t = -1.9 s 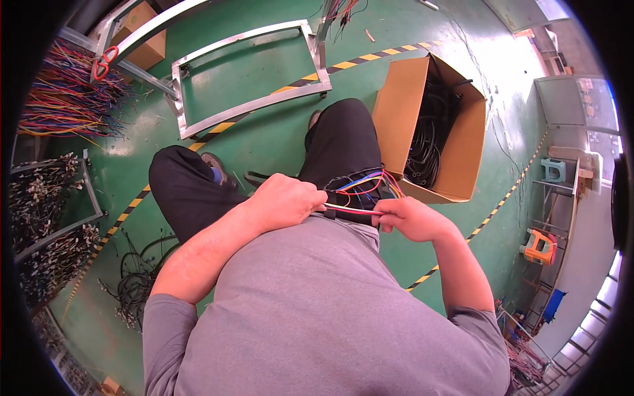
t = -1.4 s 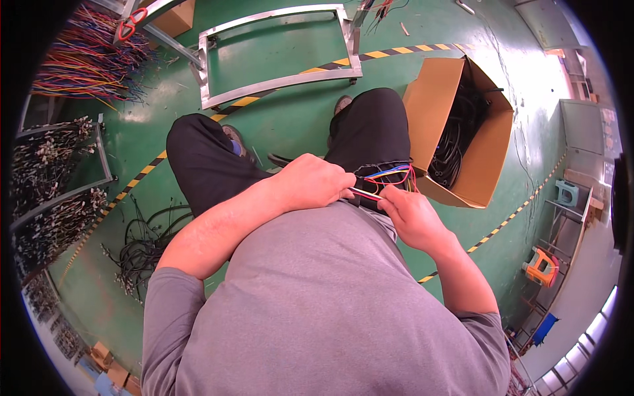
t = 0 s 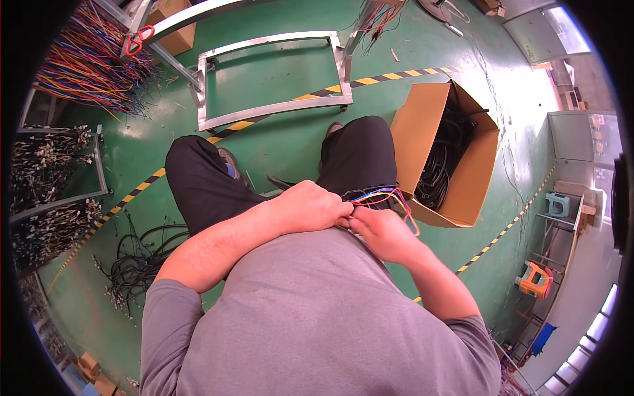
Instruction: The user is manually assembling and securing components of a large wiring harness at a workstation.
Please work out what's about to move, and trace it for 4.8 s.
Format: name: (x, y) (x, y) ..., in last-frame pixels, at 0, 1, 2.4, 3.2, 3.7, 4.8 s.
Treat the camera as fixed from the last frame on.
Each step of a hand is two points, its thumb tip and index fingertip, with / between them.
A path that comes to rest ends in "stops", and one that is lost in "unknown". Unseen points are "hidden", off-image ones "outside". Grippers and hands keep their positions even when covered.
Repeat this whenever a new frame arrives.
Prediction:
black-sleeved harness with colored wires: (357, 204) (349, 209) (354, 211) (347, 208) (342, 206) (349, 205)
left hand: (339, 223)/(330, 214) (336, 212)/(322, 208) (332, 211)/(319, 206) (333, 212)/(319, 208) (328, 212)/(321, 207) (328, 207)/(324, 204)
right hand: (355, 221)/(361, 226) (370, 220)/(368, 228) (407, 257)/(403, 254) (359, 222)/(361, 223) (351, 214)/(354, 220) (374, 218)/(372, 227)

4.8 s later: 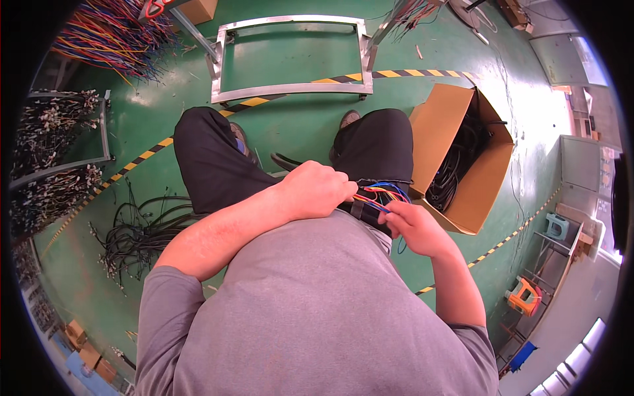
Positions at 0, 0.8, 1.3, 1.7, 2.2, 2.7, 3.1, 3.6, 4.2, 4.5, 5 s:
right hand: (387, 215)/(384, 224) (390, 217)/(381, 215) (390, 202)/(387, 192) (385, 210)/(379, 218) (384, 195)/(383, 201) (374, 204)/(379, 211) (364, 202)/(370, 208) (365, 203)/(366, 207) (381, 207)/(373, 210) (387, 197)/(373, 213) (377, 209)/(374, 217)

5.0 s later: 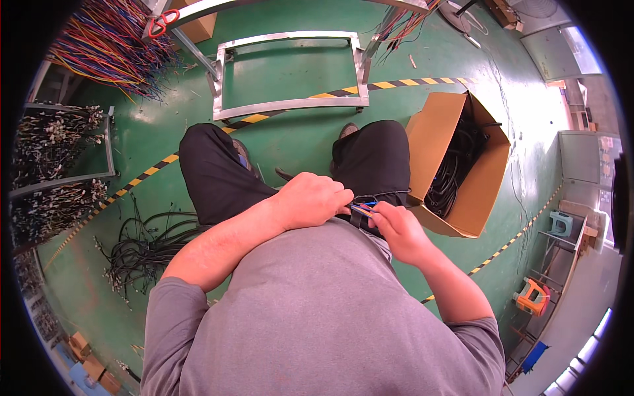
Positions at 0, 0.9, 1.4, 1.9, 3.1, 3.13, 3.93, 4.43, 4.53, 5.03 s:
black-sleeved harness with colored wires: (358, 207) (353, 203) (354, 207) (353, 206) (329, 188) (325, 189) (249, 182) (199, 181) (203, 181) (261, 203)
left hand: (345, 211)/(336, 203) (344, 207)/(333, 200) (344, 210)/(335, 202) (346, 212)/(336, 203) (306, 160)/(313, 170) (307, 155)/(316, 168) (138, 129)/(141, 132) (77, 161)/(87, 153) (88, 152)/(101, 145) (230, 145)/(240, 146)
right hand: (373, 215)/(372, 223) (364, 209)/(366, 212) (358, 219)/(357, 214) (355, 212)/(360, 209) (350, 212)/(350, 202) (347, 216)/(347, 207) (377, 239)/(378, 229) (385, 214)/(379, 204) (377, 192)/(372, 182) (265, 157)/(277, 58)

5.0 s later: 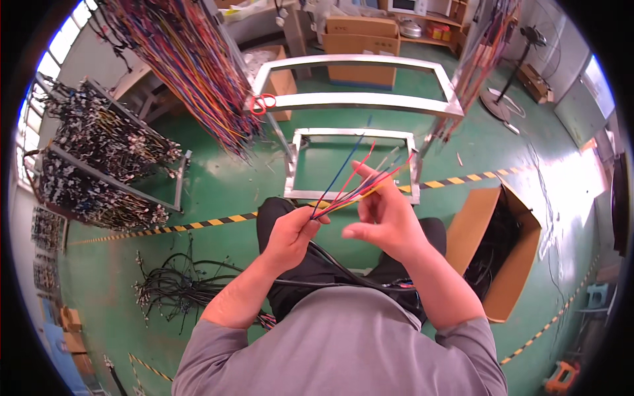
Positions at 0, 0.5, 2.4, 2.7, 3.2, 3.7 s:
black-sleeved harness with colored wires: (332, 260) (337, 257) (455, 138) (437, 137) (454, 144) (414, 160)
left hand: (316, 218)/(322, 221) (340, 223)/(342, 218) (390, 187)/(401, 178) (443, 166)/(459, 137) (491, 70)/(496, 96) (464, 56)/(471, 80)
right hand: (344, 229)/(358, 167) (394, 176)/(381, 186) unknown

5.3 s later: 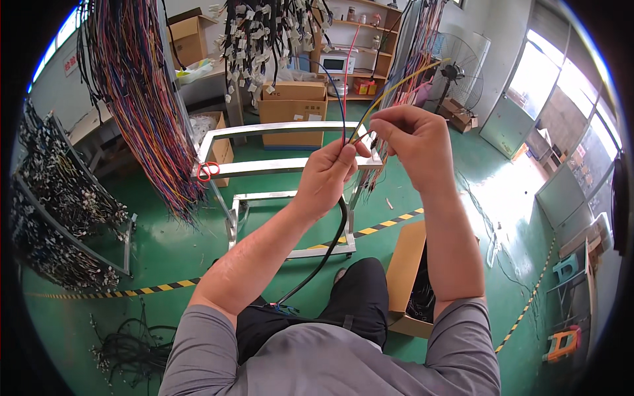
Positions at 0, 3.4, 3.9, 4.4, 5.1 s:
black-sleeved harness with colored wires: (343, 218) (380, 298) (420, 249) (406, 234) (403, 241)
left hand: (352, 144)/(366, 155) (265, 321)/(256, 320) (348, 280)/(360, 255) (471, 198)/(473, 194) (450, 196)/(456, 200)
right hand: (377, 121)/(376, 116) (457, 164)/(454, 161) (554, 152)/(548, 151) (529, 141)/(519, 130) (491, 210)/(492, 203)

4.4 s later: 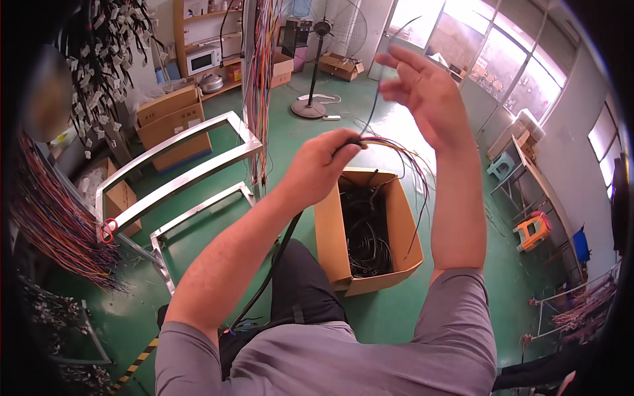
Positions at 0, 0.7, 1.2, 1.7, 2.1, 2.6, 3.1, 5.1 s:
black-sleeved harness with colored wires: (297, 216) (296, 224) (297, 227) (300, 231) (299, 232) (298, 240) (292, 243) (337, 254)
left hand: (357, 148)/(359, 143) (331, 156)/(341, 156) (333, 163)/(341, 159) (338, 168)/(345, 166) (336, 168)/(343, 164) (339, 174)/(344, 171) (331, 173)/(336, 173) (227, 345)/(221, 333)
right hand: (409, 61)/(394, 53) (387, 152)/(385, 145) (376, 157)/(375, 152) (369, 155)/(360, 149) (361, 157)/(360, 156) (357, 169)/(358, 171) (356, 165)/(346, 157) (493, 102)/(496, 103)

